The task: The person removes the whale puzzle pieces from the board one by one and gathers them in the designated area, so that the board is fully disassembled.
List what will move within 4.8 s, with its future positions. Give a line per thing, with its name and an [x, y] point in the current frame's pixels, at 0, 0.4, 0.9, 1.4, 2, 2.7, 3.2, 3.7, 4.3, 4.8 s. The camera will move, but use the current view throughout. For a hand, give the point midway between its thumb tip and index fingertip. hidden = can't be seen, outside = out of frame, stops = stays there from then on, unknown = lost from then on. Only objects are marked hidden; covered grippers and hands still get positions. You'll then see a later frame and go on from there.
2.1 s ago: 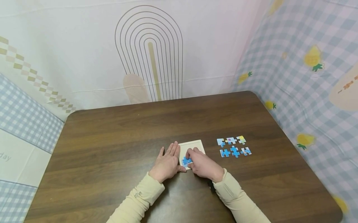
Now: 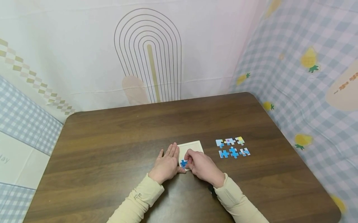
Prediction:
blue corner puzzle piece: [184, 164] [183, 164] [217, 158] [227, 165] stops
right hand: [186, 163] [185, 163] [218, 156] [229, 162] [229, 163] [228, 163] [227, 161] [204, 158] [192, 161] [193, 163]

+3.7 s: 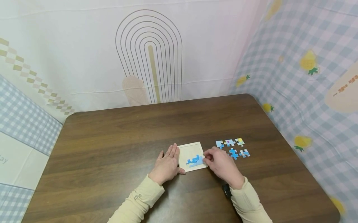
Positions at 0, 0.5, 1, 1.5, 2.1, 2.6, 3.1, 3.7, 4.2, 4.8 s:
blue edge puzzle piece: [191, 163] [191, 163] [192, 163] [191, 163] [192, 163] [190, 164] [211, 159] [240, 165] stops
right hand: [205, 159] [192, 162] [194, 164] [193, 164] [193, 164] [194, 163] [215, 158] [243, 164] stops

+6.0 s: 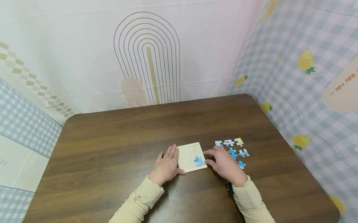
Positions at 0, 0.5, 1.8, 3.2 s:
light blue corner puzzle piece: [199, 162] [199, 161] [199, 162] [250, 163]
right hand: [206, 158] [199, 161] [202, 163] [255, 160]

